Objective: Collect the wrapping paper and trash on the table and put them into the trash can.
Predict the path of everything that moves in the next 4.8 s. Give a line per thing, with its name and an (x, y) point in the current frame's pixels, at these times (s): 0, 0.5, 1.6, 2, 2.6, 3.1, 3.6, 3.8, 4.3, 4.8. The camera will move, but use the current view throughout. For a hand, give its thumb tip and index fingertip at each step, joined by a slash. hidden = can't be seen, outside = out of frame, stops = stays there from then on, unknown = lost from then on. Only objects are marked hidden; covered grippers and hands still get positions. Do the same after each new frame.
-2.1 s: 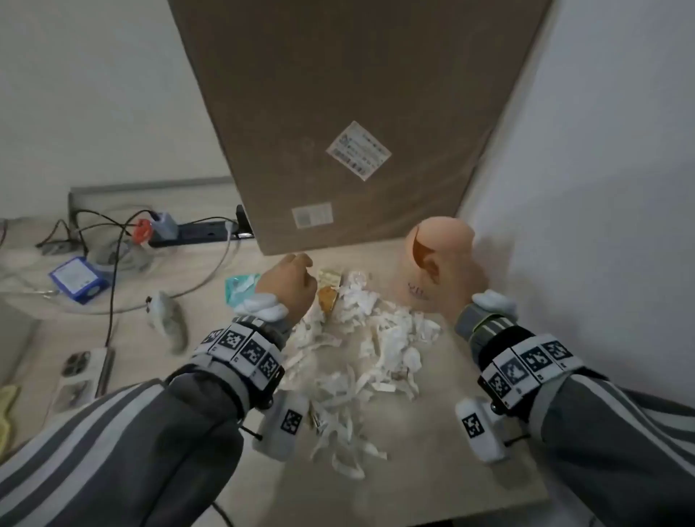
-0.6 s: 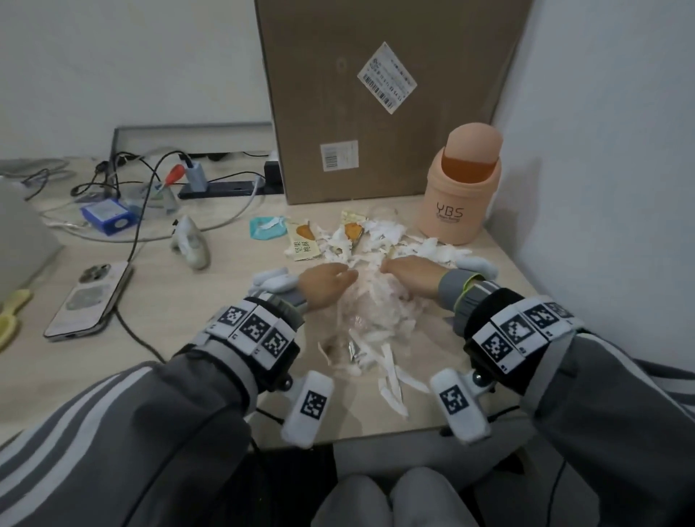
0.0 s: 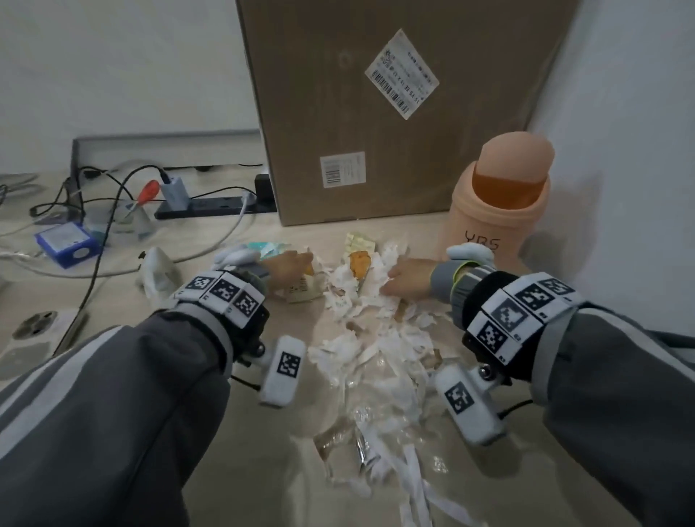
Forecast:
teal wrapper: (267, 250) (326, 262) (323, 266) (323, 266) (323, 266) (323, 266) (341, 268) (340, 269) (329, 261) (414, 324)
yellow printed snack wrapper: (304, 283) (334, 288) (335, 286) (340, 275) (366, 267) (402, 248) (407, 247) (408, 249) (414, 249) (390, 263)
pile of white paper scraps: (375, 342) (387, 353) stops
left hand: (307, 258)/(303, 271) (316, 261)/(319, 262) (310, 292)/(305, 276) (323, 291)/(327, 288) (358, 277)/(360, 270) (319, 254)/(317, 241) (339, 263)/(323, 250) (336, 266)/(323, 258) (323, 253)/(308, 257) (379, 282)/(394, 278)
right hand: (381, 286)/(393, 275) (409, 273)/(407, 279) (388, 301)/(381, 277) (379, 327)/(375, 306) (364, 287)/(365, 231) (406, 246)/(403, 252) (415, 245)/(403, 242) (414, 247)/(404, 245) (420, 247)/(409, 244) (396, 259)/(392, 252)

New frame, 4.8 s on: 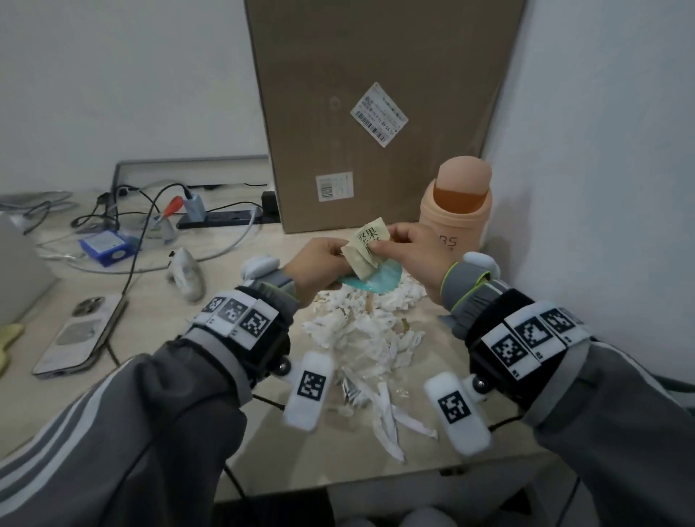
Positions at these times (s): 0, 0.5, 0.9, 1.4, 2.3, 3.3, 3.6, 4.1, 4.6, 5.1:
teal wrapper: (377, 278) (378, 325) (365, 323) (346, 306) (323, 305) (375, 279) (387, 287) (398, 279) (411, 304) (463, 305)
yellow printed snack wrapper: (366, 248) (374, 285) (369, 294) (347, 298) (315, 302) hidden hidden hidden hidden hidden
wad of white paper and clear plastic: hidden hidden hidden hidden (371, 277) (367, 256) (386, 261) (378, 259) (392, 262) (433, 265)
left hand: (359, 265)/(369, 260) (366, 295)/(385, 296) (366, 299)/(389, 298) (332, 286)/(349, 289) (301, 295)/(311, 288) (361, 279)/(368, 262) (369, 286)/(377, 274) (379, 280)/(392, 273) (399, 290)/(426, 280) (433, 273)/(447, 286)
right hand: (369, 244)/(367, 240) (377, 290)/(379, 264) (379, 294)/(363, 288) (373, 293)/(350, 282) (391, 270)/(388, 278) (386, 269)/(393, 257) (386, 284)/(393, 263) (385, 282)/(377, 269) (394, 287)/(389, 277) (431, 274)/(431, 276)

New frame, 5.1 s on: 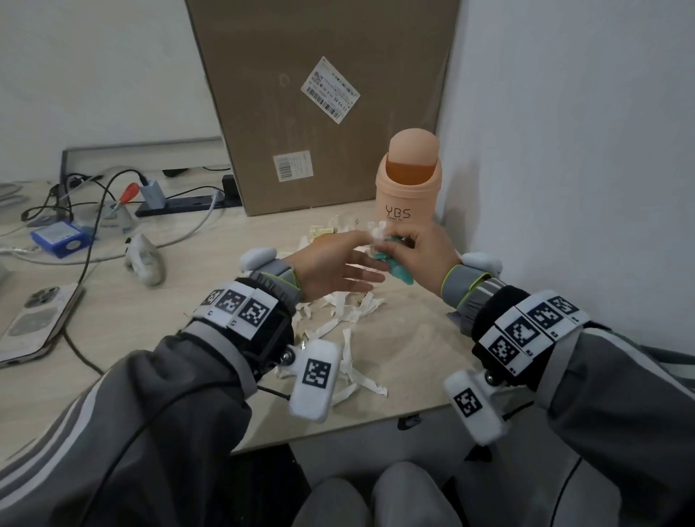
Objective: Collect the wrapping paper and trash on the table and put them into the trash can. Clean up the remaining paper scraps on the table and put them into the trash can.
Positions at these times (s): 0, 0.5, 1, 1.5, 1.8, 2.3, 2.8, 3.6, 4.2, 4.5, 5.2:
peach swing-lid trash can: (408, 184) (408, 184) (408, 184) (408, 184) (408, 184) (405, 180) (380, 147) (220, 238) (170, 269) (174, 271) (191, 252)
teal wrapper: (394, 264) (394, 244) (410, 189) (407, 172) (400, 177) hidden hidden hidden hidden hidden hidden
pile of white paper scraps: (342, 310) (342, 310) (342, 310) (342, 310) (342, 310) (342, 310) (342, 310) (326, 308) (326, 291) (323, 297) (331, 273)
wad of white paper and clear plastic: (378, 233) (379, 213) (400, 168) (396, 165) hidden hidden hidden hidden hidden hidden hidden
left hand: (376, 240)/(390, 251) (378, 224)/(377, 222) (390, 177)/(396, 171) (394, 184)/(390, 176) (395, 185)/(393, 175) (398, 186)/(392, 167) (399, 193)/(329, 126) (261, 270)/(160, 208) (218, 296)/(117, 235) (220, 297)/(123, 243) (232, 278)/(141, 233)
right hand: (376, 242)/(378, 243) (389, 211)/(381, 207) (411, 184)/(403, 166) (412, 171)/(411, 161) (402, 175)/(411, 177) (414, 188)/(415, 191) (406, 164)/(399, 151) (327, 368)/(321, 382) (362, 293)/(350, 292) (273, 352)/(263, 358) (333, 297)/(332, 284)

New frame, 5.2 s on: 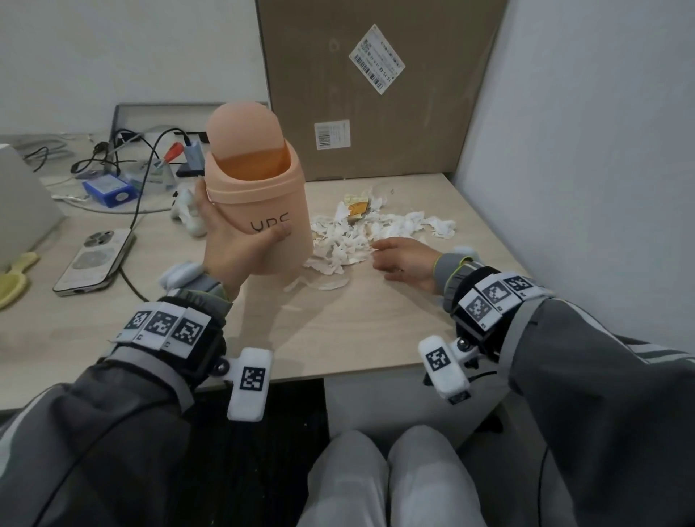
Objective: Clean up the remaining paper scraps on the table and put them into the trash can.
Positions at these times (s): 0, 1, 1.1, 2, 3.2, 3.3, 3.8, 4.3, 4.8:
peach swing-lid trash can: (256, 193) (251, 168) (257, 169) (270, 181) (282, 185) (282, 185) (285, 185) (290, 186) (293, 186)
yellow and orange snack wrapper: (358, 208) (358, 208) (358, 208) (350, 206) hidden hidden hidden (355, 138) (306, 136)
pile of white paper scraps: (369, 236) (384, 221) (383, 236) stops
crumpled white paper clump: hidden hidden hidden hidden (377, 205) (377, 205) (373, 199) (361, 160) (298, 165)
left hand: (291, 222)/(203, 178) (283, 192)/(203, 155) (287, 196)/(212, 162) (297, 208)/(225, 172) (305, 215)/(238, 173) (307, 215)/(239, 173) (307, 216)/(240, 172) (308, 220)/(246, 171) (314, 213)/(250, 169)
right hand: (373, 256)/(369, 246) (343, 236)/(344, 230) (352, 228)/(345, 225) (354, 220)/(349, 197) (394, 193)/(375, 195) (395, 195)/(374, 198) (377, 205)/(369, 193) (372, 150)/(362, 136) (311, 150)/(300, 137)

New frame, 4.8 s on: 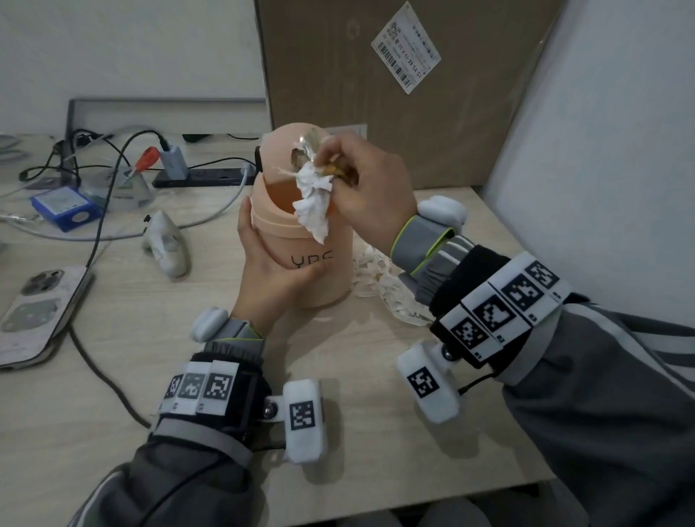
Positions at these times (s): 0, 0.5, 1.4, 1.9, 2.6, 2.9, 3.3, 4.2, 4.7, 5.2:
peach swing-lid trash can: (302, 219) (314, 223) (315, 221) (167, 203) (149, 214) (240, 207) (295, 210) (297, 208) (314, 213) (318, 218)
pile of white paper scraps: (386, 285) (386, 285) (386, 285) (386, 285) (386, 285) (416, 268) (409, 277) stops
crumpled white paper clump: (312, 199) (323, 219) hidden hidden hidden hidden hidden hidden hidden hidden
bunch of white paper strips: hidden hidden hidden hidden hidden hidden hidden (448, 288) (455, 282) (454, 272)
left hand: (330, 258)/(244, 195) (335, 266)/(256, 193) (337, 267)/(256, 196) (209, 256)/(98, 182) (193, 268)/(82, 196) (278, 254)/(181, 188) (327, 254)/(244, 198) (327, 252)/(242, 197) (343, 260)/(258, 194) (342, 265)/(261, 197)
right hand: (330, 179)/(315, 161) (338, 209)/(336, 222) (330, 190)/(320, 226) (280, 309)/(270, 295) (271, 338)/(282, 312) (375, 278)/(367, 277) (441, 299)/(454, 327) (433, 307)/(434, 266) (444, 272)/(450, 270) (453, 262)/(451, 261)

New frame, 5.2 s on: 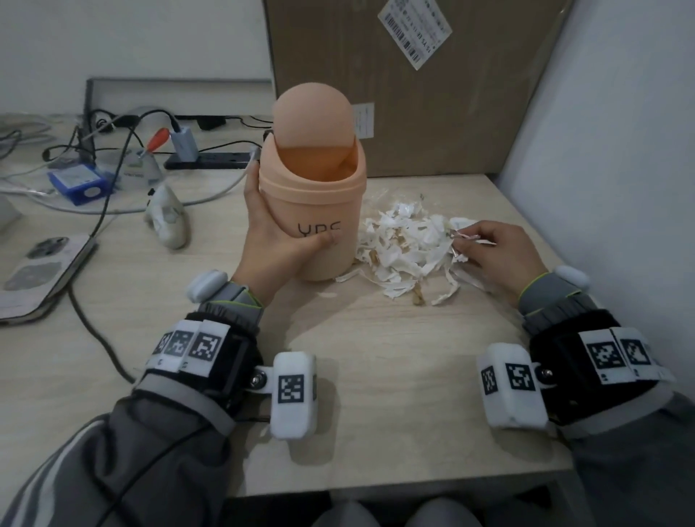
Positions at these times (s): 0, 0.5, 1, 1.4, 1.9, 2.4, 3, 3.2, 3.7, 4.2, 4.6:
peach swing-lid trash can: (313, 187) (314, 188) (316, 191) (317, 191) (318, 188) (316, 183) (291, 179) (293, 181) (296, 182) (304, 184) (314, 188)
bunch of white paper strips: (456, 248) (408, 133) (298, 158) (338, 155) (338, 155) (338, 155) (338, 155) (338, 155) (338, 155) (338, 155) hidden
small bunch of white paper strips: hidden hidden hidden hidden hidden hidden hidden hidden (452, 244) (458, 191) (306, 179)
left hand: (335, 235)/(256, 164) (334, 236)/(257, 166) (340, 235)/(261, 161) (340, 236)/(260, 161) (340, 236)/(261, 160) (338, 233)/(257, 160) (322, 227)/(235, 163) (324, 228)/(236, 162) (327, 230)/(240, 163) (333, 233)/(248, 161) (337, 235)/(257, 160)
right hand: (456, 240)/(454, 238) (428, 138)/(434, 121) (323, 160)/(320, 154) (343, 111)/(344, 145) (322, 135)/(328, 176) (403, 112)/(361, 153) (497, 211)/(489, 226) (449, 231)/(447, 228) (453, 249)/(449, 244) (466, 188)/(466, 180) (328, 155)/(317, 145)

